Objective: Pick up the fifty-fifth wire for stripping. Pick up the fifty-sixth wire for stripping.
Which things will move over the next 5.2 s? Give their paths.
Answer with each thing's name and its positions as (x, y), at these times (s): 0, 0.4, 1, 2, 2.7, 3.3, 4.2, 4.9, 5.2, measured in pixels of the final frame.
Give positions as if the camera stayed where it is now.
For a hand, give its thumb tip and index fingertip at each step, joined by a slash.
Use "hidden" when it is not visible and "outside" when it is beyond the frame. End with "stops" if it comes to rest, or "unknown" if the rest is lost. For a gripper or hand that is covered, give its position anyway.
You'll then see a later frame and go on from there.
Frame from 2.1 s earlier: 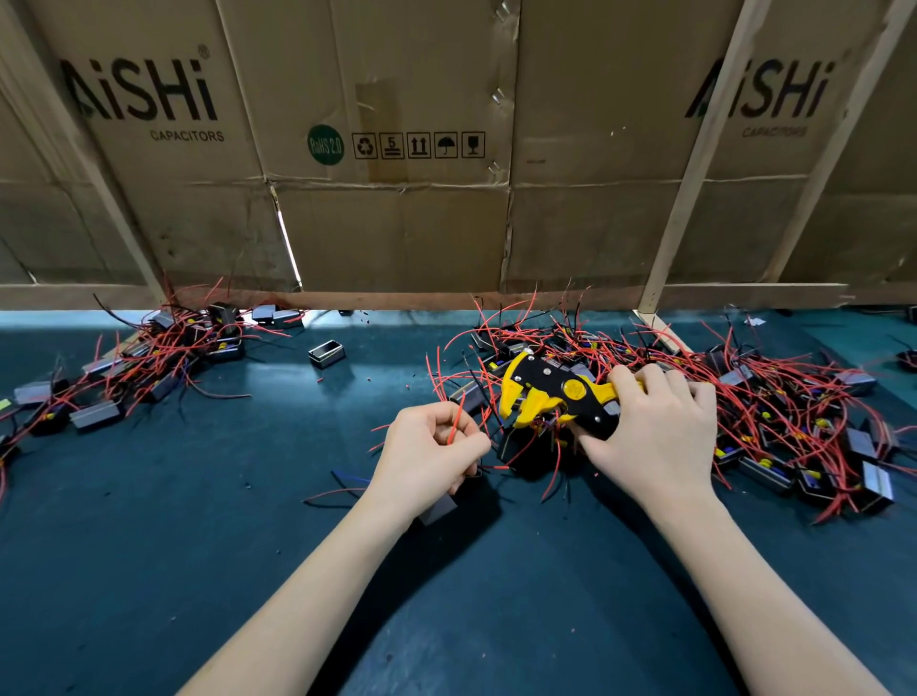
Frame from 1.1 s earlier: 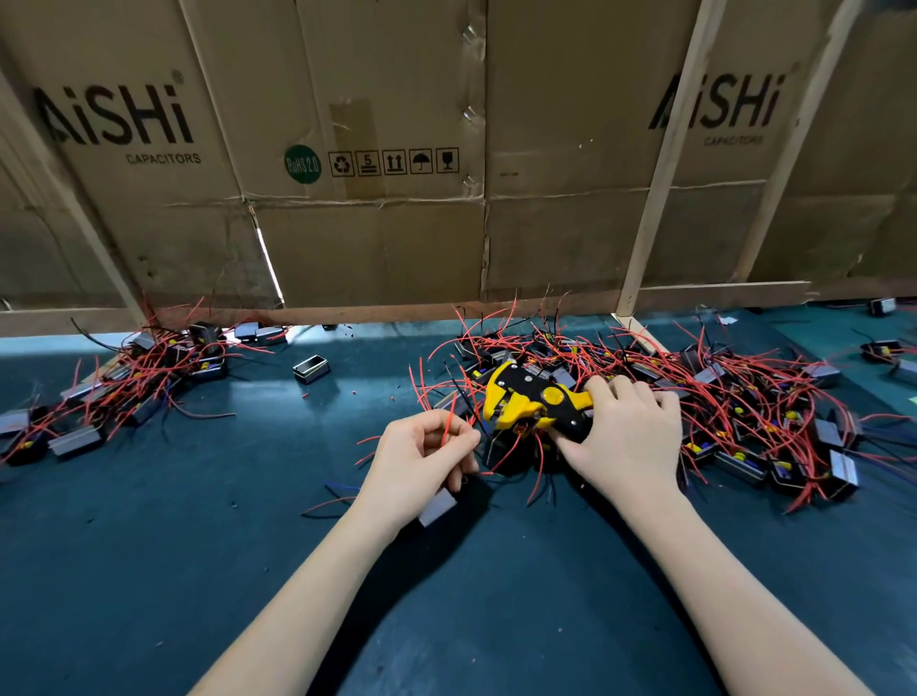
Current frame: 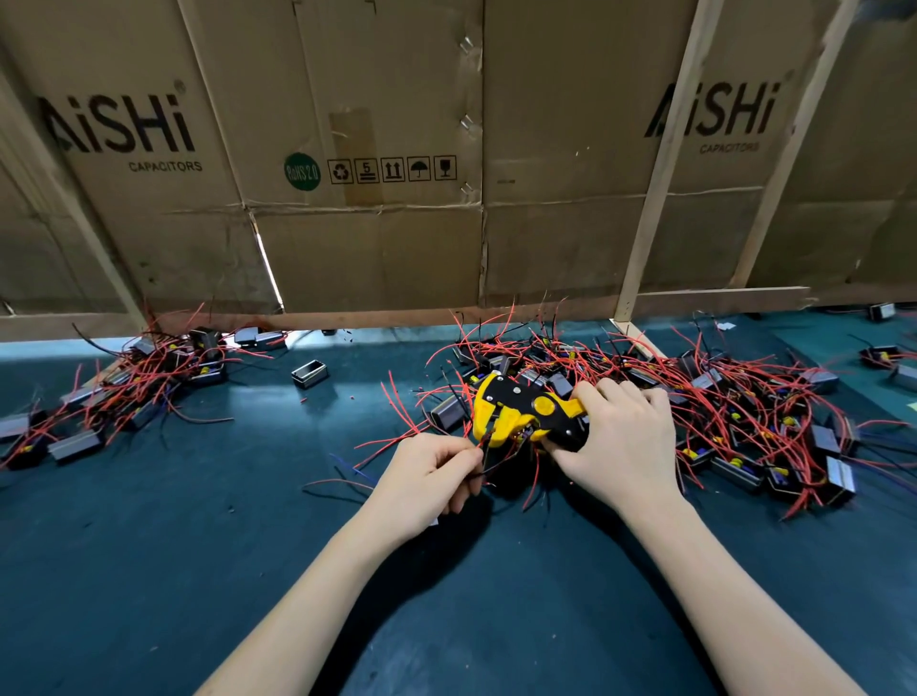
yellow and black wire stripper: (533, 410) (530, 410) (531, 413) (569, 386) (560, 396) stops
small black module with wire leads: (430, 518) (429, 518) (426, 519) (456, 472) (449, 461) stops
small black module with wire leads: hidden hidden hidden hidden hidden hidden (345, 481) (309, 491) (299, 487)
left hand: (475, 454)/(473, 493) (475, 452)/(471, 494) (472, 449)/(471, 494) (446, 479)/(436, 473) (206, 408)/(176, 401) (247, 274)/(232, 297) (369, 516)/(367, 490) (282, 486)/(290, 478) (328, 460)/(293, 476)
right hand: (544, 442)/(582, 407) (545, 443)/(584, 414) (544, 450)/(583, 431) (569, 416)/(614, 409) (568, 432)/(603, 411) stops

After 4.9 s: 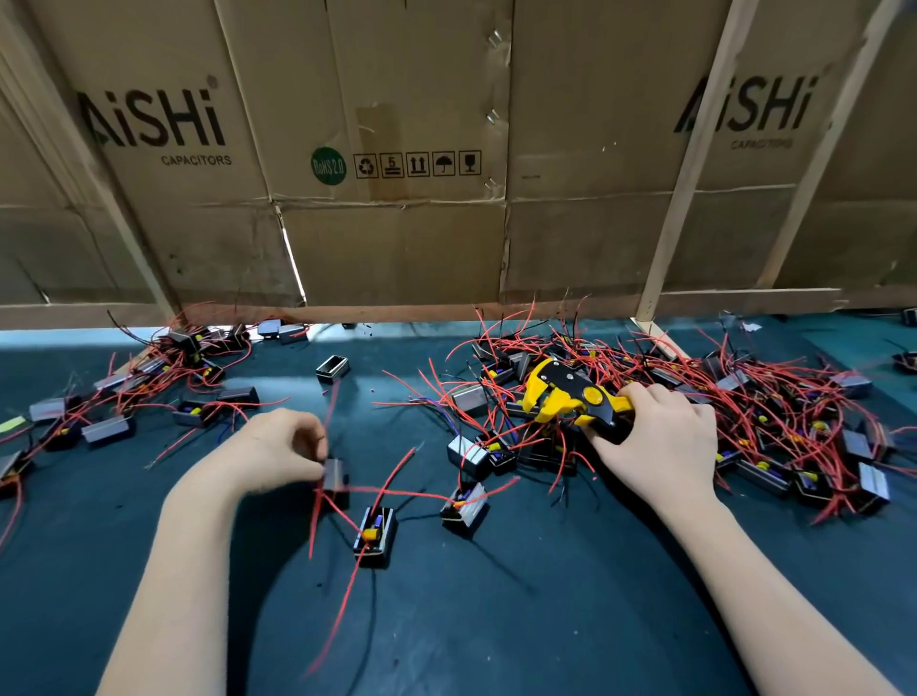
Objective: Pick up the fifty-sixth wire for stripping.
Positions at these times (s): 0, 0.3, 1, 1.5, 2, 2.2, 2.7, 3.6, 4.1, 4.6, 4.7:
yellow and black wire stripper: (580, 395) (579, 396) (578, 398) (577, 398) (586, 387) (590, 381) (575, 388) (558, 406) (558, 407) (562, 404) (574, 399)
small black module with wire leads: (375, 535) (375, 535) (375, 535) (288, 453) (259, 437) stops
small black module with wire leads: (332, 481) (324, 476) (266, 417) stops
left hand: (305, 475)/(314, 468) (351, 451)/(317, 465) (319, 402)/(297, 409) (280, 422)/(280, 423) (449, 453)/(424, 475) (465, 460)/(445, 476) (503, 440)/(513, 472) (507, 458)/(487, 494) (506, 455)/(486, 490) (499, 460)/(490, 488) (497, 464)/(484, 488)
right hand: (586, 429)/(624, 408) (588, 430)/(624, 409) (588, 431)/(623, 409) (588, 431)/(624, 408) (587, 413)/(630, 405) (580, 404)/(624, 397) (572, 415)/(629, 403) (569, 438)/(619, 405) (567, 438)/(613, 416) (572, 435)/(623, 416) (578, 429)/(631, 405)

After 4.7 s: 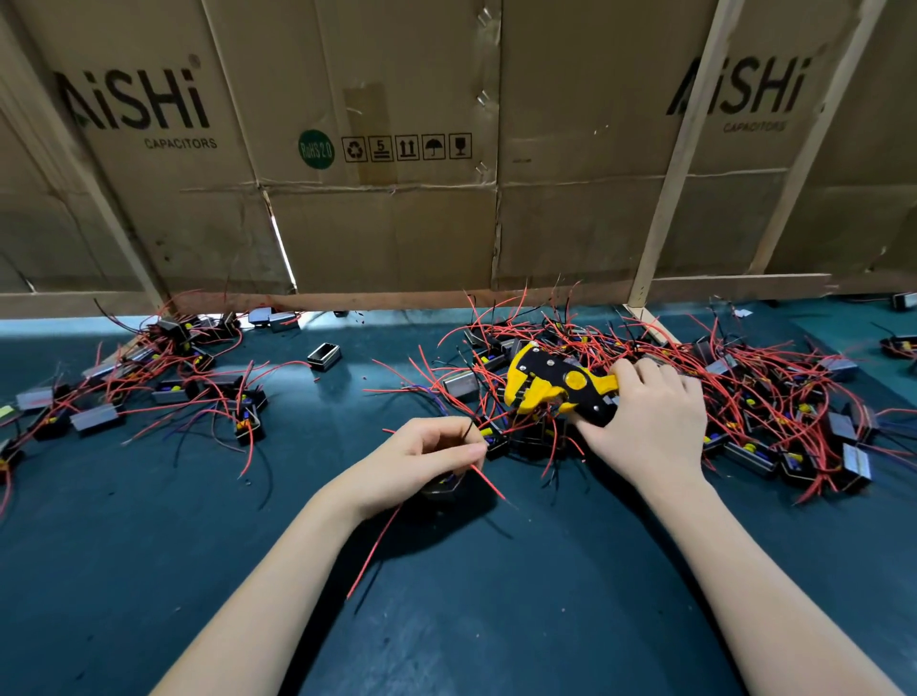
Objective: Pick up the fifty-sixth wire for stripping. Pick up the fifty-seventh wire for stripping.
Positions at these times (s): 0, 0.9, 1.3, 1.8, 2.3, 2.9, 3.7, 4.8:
yellow and black wire stripper: (565, 383) (560, 386) (554, 384) (545, 386) (549, 385) (564, 375) (576, 372) (565, 375)
small black module with wire leads: (441, 484) (435, 487) (445, 487) (479, 494) (479, 494) (471, 479) (441, 363) (441, 363)
small black module with wire leads: (248, 425) (248, 425) (248, 425) (248, 425) (248, 425) (248, 425) (248, 414) (444, 470)
left hand: (486, 447)/(473, 470) (434, 476)/(453, 467) (469, 424)/(476, 432) (483, 424)/(482, 434) (481, 422)/(483, 429) (460, 409)/(461, 424) (254, 424)/(237, 417) (440, 427)/(456, 427)
right hand: (569, 413)/(621, 389) (562, 412)/(612, 396) (558, 415)/(609, 396) (552, 420)/(598, 400) (556, 415)/(603, 408) (564, 403)/(613, 384) (570, 399)/(615, 392) (563, 404)/(604, 394)

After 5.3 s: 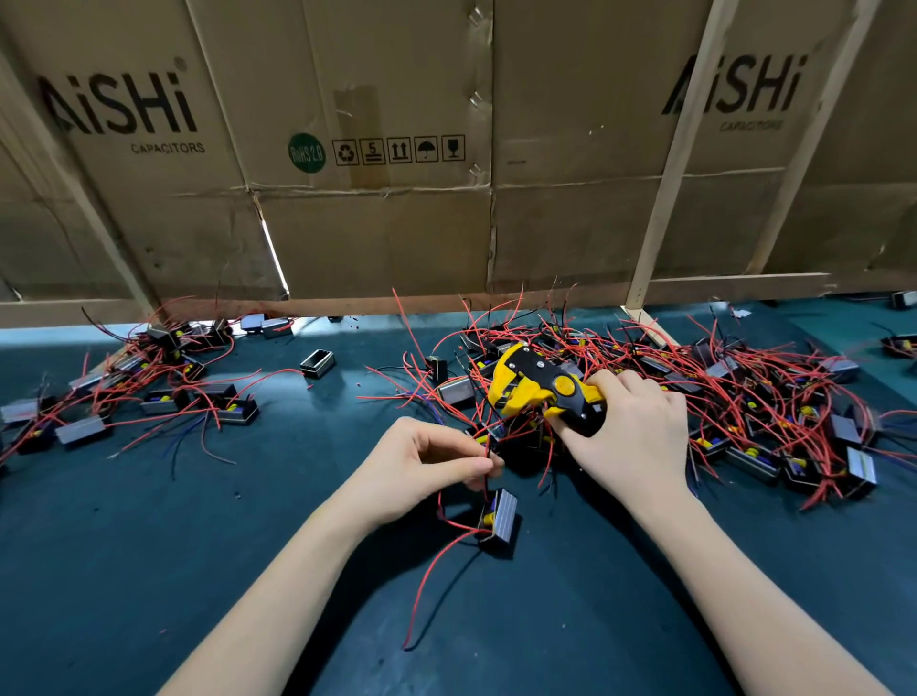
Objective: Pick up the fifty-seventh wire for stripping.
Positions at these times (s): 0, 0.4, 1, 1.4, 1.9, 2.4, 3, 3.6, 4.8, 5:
yellow and black wire stripper: (552, 386) (552, 387) (545, 391) (537, 393) (536, 395) (527, 400) (527, 402) (532, 404) stops
small black module with wire leads: (499, 518) (499, 521) (452, 508) (457, 510) (455, 509) (454, 507) (452, 515) (447, 509) (446, 489) (449, 489)
left hand: (482, 464)/(487, 463) (476, 462)/(480, 462) (493, 453)/(489, 462) (479, 439)/(479, 450) (473, 434)/(472, 451) (470, 432)/(466, 452) (471, 439)/(462, 460) (475, 439)/(469, 454) (472, 433)/(463, 470) (471, 431)/(463, 469)
right hand: (553, 416)/(595, 401) (552, 415)/(593, 398) (555, 422)/(594, 394) (552, 425)/(589, 388) (556, 426)/(587, 387) (551, 432)/(580, 389) (551, 434)/(580, 397) (553, 442)/(586, 423) (553, 440)/(579, 399) (558, 440)/(585, 407)

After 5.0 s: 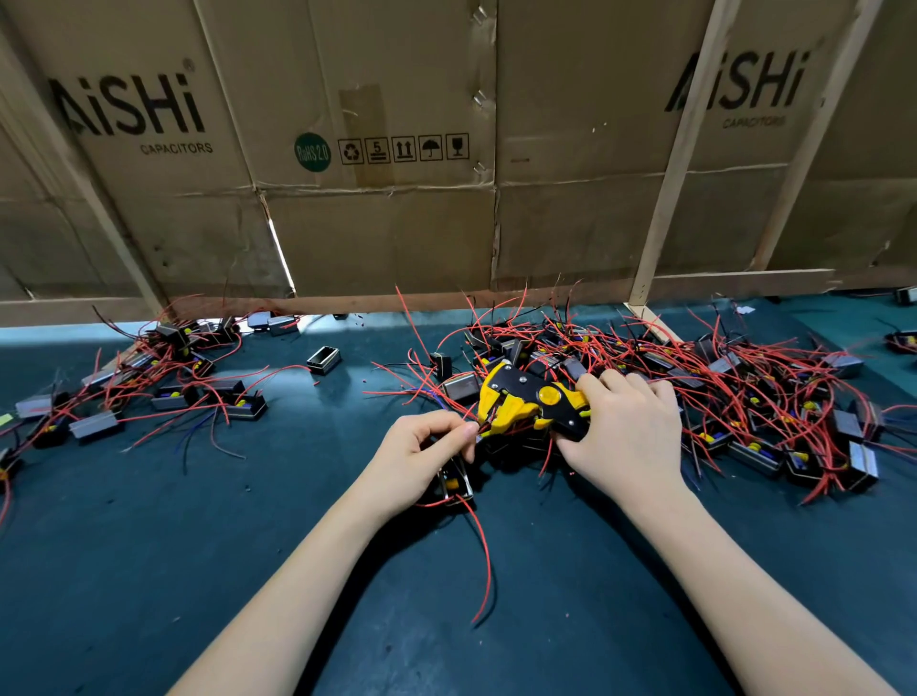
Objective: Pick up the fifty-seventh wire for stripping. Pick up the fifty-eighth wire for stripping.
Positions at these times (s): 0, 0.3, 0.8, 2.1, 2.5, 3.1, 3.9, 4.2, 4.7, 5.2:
yellow and black wire stripper: (539, 400) (536, 400) (544, 396) (577, 371) (583, 366) (576, 368) (572, 371) (591, 347) (536, 374) (583, 363)
small black module with wire leads: (454, 482) (455, 483) (450, 474) (475, 447) stops
small black module with wire leads: (246, 408) (246, 408) (246, 408) (254, 413) (322, 410) (438, 449) (443, 483) (431, 399) (499, 430) (542, 400)
left hand: (476, 425)/(468, 462) (478, 425)/(470, 464) (473, 438)/(465, 451) (245, 430)/(241, 405) (325, 379)/(324, 391) (435, 406)/(451, 405) (450, 468)/(460, 466) (427, 387)/(436, 376) (483, 411)/(485, 407) (467, 420)/(466, 420)
right hand: (562, 435)/(589, 402) (560, 435)/(588, 418) (559, 430)/(595, 400) (574, 401)/(616, 396) (575, 395)/(616, 393) (569, 401)/(610, 400) (569, 403)/(608, 395) (558, 367)/(578, 389) (491, 447)/(511, 427) (539, 399)/(544, 387)

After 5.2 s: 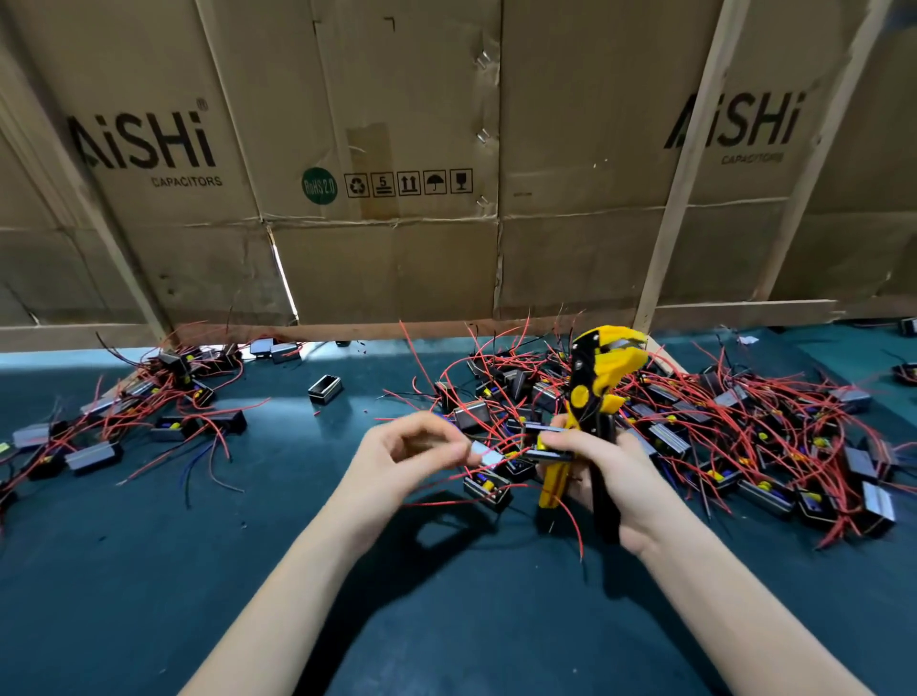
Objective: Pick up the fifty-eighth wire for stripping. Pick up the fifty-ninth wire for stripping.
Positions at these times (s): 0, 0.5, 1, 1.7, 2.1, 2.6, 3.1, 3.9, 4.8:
yellow and black wire stripper: (587, 400) (575, 397) (577, 397) (566, 409) (589, 398) (546, 392) (566, 372) (536, 420) (528, 428)
small black module with wire leads: (547, 443) (541, 461) (479, 440) (428, 450) (444, 458) (488, 498) (484, 491) (442, 448) (447, 457)
left hand: (469, 458)/(469, 458) (520, 459)/(505, 414) (476, 441)/(482, 420) (434, 422)/(452, 420) (452, 427)/(450, 429) (500, 463)/(507, 466) (497, 460)/(500, 454) (466, 454)/(450, 437) (472, 459)/(466, 449)
right hand: (544, 438)/(548, 423) (529, 452)/(545, 445) (530, 427)/(554, 423) (544, 427)/(547, 460) (575, 408)/(577, 465) (513, 440)/(504, 434) (542, 421)/(518, 397) (549, 456)/(582, 416) (539, 464)/(580, 436)

